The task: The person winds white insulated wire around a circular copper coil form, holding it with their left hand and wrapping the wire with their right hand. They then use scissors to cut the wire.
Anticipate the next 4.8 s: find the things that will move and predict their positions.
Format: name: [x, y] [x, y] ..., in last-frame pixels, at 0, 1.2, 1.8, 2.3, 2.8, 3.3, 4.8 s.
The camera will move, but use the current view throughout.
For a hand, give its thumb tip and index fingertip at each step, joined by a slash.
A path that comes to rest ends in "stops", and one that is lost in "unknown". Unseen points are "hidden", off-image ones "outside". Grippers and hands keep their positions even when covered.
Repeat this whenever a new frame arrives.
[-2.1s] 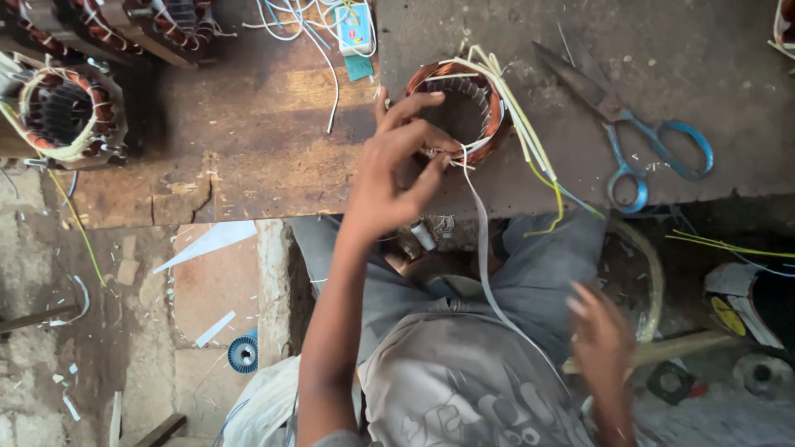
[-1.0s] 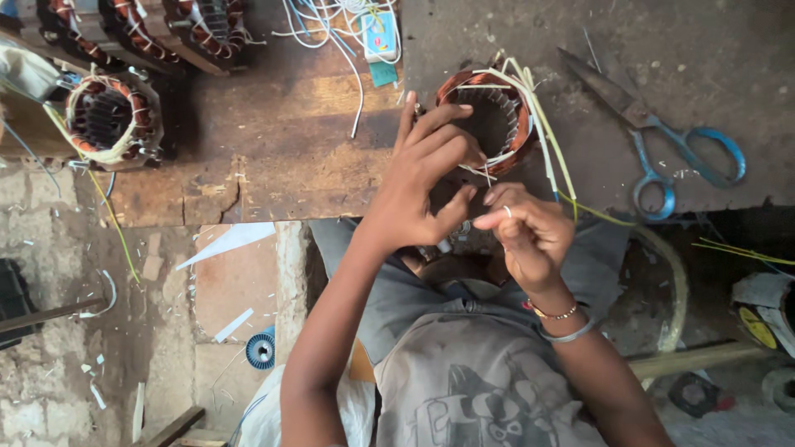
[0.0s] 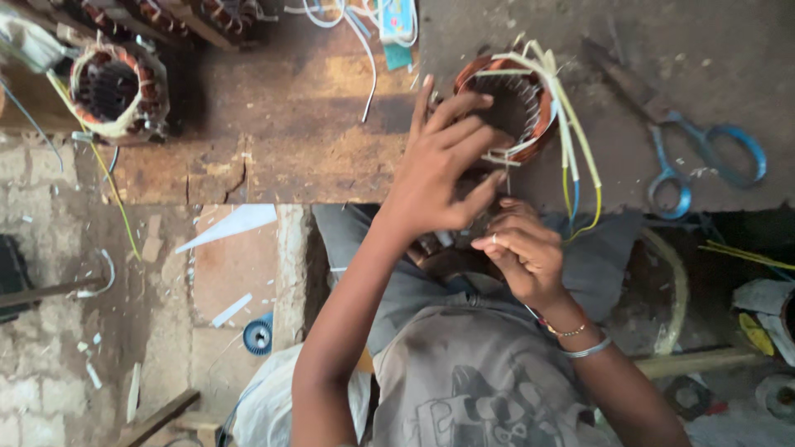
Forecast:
copper coil stator with sleeved leads: [504, 109] [488, 110] [485, 111] [485, 108] [486, 117] [485, 115] [494, 106]
white binding wire: [508, 192] [541, 279] [496, 204] [495, 249] [484, 228] [479, 227] [567, 283]
left hand: [499, 175]/[502, 147] [481, 164]/[488, 146] [481, 164]/[487, 140] [484, 162]/[465, 110] [482, 166]/[468, 119] [482, 165]/[469, 122] [486, 165]/[490, 156]
right hand: [483, 245]/[478, 244] [612, 331]/[612, 315] [510, 180]/[509, 175] [507, 184]/[515, 173] [501, 191]/[512, 179] [493, 188]/[501, 183] [649, 382]/[653, 382]

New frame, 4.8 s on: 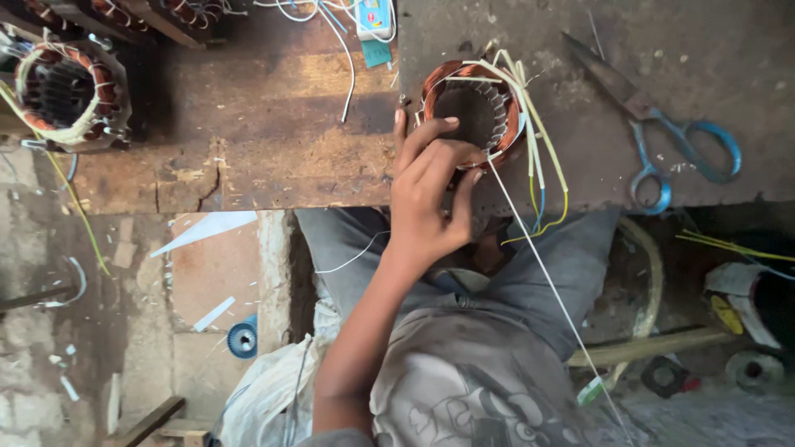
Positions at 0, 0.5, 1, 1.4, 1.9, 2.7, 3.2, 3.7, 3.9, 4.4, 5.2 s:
copper coil stator with sleeved leads: [472, 115] [467, 126] [460, 121] [465, 111] [466, 118] [470, 125] [473, 130] [467, 128] [469, 129] [469, 137] [467, 125]
white binding wire: [549, 279] [493, 216] [524, 219] [523, 249] [525, 240] [579, 310] [483, 241] [475, 245] [476, 247] [474, 247] [444, 269]
left hand: [467, 174]/[470, 165] [462, 181]/[466, 166] [468, 180]/[463, 150] [458, 177]/[451, 162] [471, 183]/[476, 157] [461, 185]/[502, 163] [474, 184]/[484, 142] [473, 183]/[481, 142] [469, 187]/[483, 132] [470, 183]/[481, 121] [463, 179]/[468, 134]
right hand: [631, 373]/[635, 372] [488, 245]/[475, 237] [471, 15]/[466, 63] [542, 151]/[526, 184] [562, 280]/[558, 268] [680, 351]/[685, 354] [534, 235]/[543, 233] [496, 213]/[501, 210] [496, 193]/[503, 190] [491, 202]/[504, 194] [460, 320]/[460, 302]

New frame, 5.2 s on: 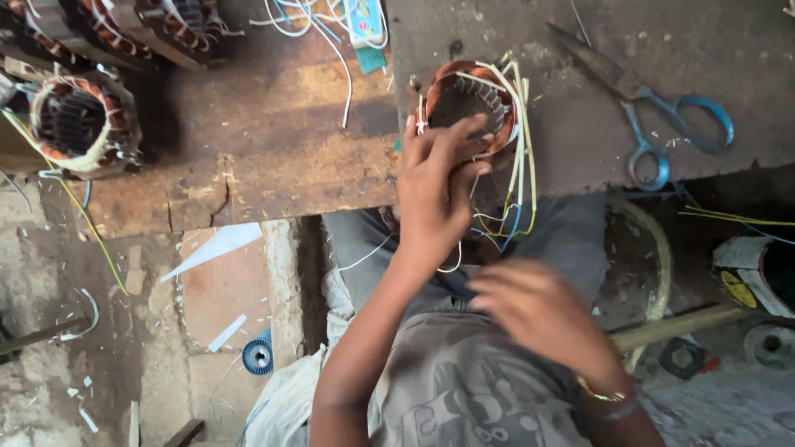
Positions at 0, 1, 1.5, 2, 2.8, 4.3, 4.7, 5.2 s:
copper coil stator with sleeved leads: [471, 113] [484, 128] [475, 118] [482, 119] [475, 114] [479, 126] stops
white binding wire: [460, 255] [484, 206] [585, 262] [509, 206] [497, 210] [523, 221] [523, 215] [497, 204]
left hand: [471, 166]/[473, 121] [467, 176]/[467, 161] [451, 179]/[475, 163] [456, 170]/[475, 151] [480, 175]/[484, 150] [514, 212]/[500, 177] [508, 205]/[509, 178] [474, 178]/[469, 163]
right hand: [478, 306]/[476, 288] [492, 120]/[492, 111] [675, 344]/[672, 350] [544, 256]/[524, 251] [519, 287]/[507, 286] [565, 287]/[536, 280] [574, 277]/[540, 275] [495, 257]/[511, 262]

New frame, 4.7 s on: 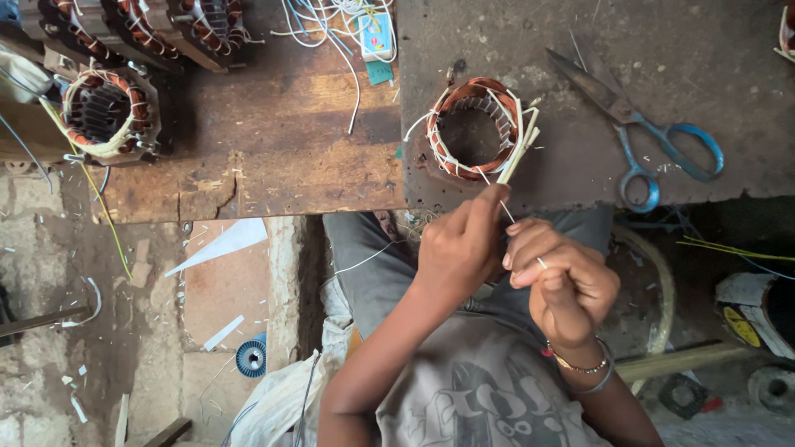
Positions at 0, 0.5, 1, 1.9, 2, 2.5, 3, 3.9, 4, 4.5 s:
copper coil stator with sleeved leads: [475, 129] [476, 132] [480, 128] [462, 133] [462, 128] [459, 133] stops
white binding wire: [509, 216] [490, 209] [476, 204] [578, 303] [570, 297] [482, 225] [479, 233] [530, 243] [564, 280] [480, 218]
left hand: [500, 209]/[501, 182] [468, 180]/[463, 165] [469, 185]/[477, 166] [475, 184]/[469, 166] [472, 181]/[468, 163] [470, 185]/[468, 163] [468, 187]/[468, 151] [474, 185]/[455, 163] [470, 182]/[454, 164] [469, 184]/[466, 158]
right hand: [553, 277]/[524, 277] [484, 260]/[500, 266] [446, 261]/[461, 263] [718, 348]/[721, 346] [692, 337]/[694, 335] [501, 213]/[511, 215] [489, 209]/[486, 196] [634, 288]/[623, 279] [713, 368]/[706, 354] [502, 251]/[483, 246]

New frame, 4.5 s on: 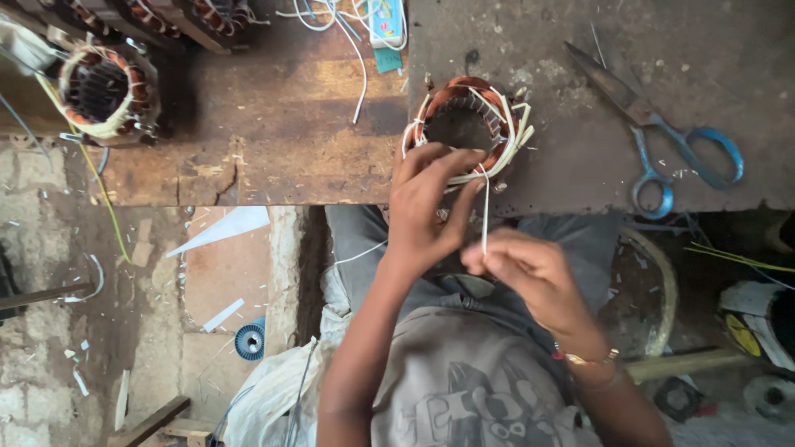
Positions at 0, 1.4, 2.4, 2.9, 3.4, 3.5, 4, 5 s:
white binding wire: [486, 217] [547, 225] [489, 213] [488, 214] [578, 267] [607, 304] [496, 215] [486, 197]
left hand: [476, 183]/[474, 155] [482, 189]/[481, 169] [480, 186]/[479, 162] [477, 187]/[458, 151] [483, 181]/[456, 174] [485, 182]/[459, 177] [455, 188]/[438, 166] [470, 195]/[469, 168]
right hand: [506, 253]/[486, 246] [629, 259]/[620, 255] [504, 231]/[512, 227] [484, 156]/[495, 150] [719, 348]/[712, 360] [723, 362]/[715, 369] [512, 238]/[501, 238] [476, 258]/[477, 259]

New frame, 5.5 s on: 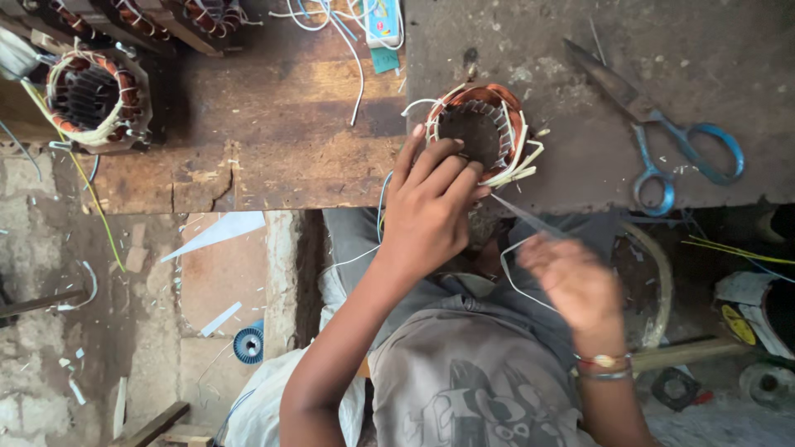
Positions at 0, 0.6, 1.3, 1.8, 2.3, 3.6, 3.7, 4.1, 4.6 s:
copper coil stator with sleeved leads: [476, 134] [477, 133] [474, 134] [474, 136] [472, 140] [463, 130] [460, 130] [464, 128] [466, 125]
white binding wire: [522, 236] [519, 255] [483, 229] [478, 221] [503, 235] [493, 255] [473, 240] [470, 198] [472, 198]
left hand: [481, 190]/[479, 167] [484, 191]/[480, 167] [478, 194]/[484, 166] [478, 195]/[481, 168] [478, 189]/[460, 140] [448, 179]/[452, 160] [441, 180]/[455, 169] [459, 185]/[466, 160] [471, 187]/[467, 165]
right hand: [576, 256]/[570, 250] [596, 281]/[598, 270] [502, 216]/[496, 203] [494, 215]/[498, 202] [506, 181]/[514, 167] [520, 198]/[497, 209] [543, 173]/[530, 205] [488, 246]/[480, 251] [467, 264]/[466, 262]

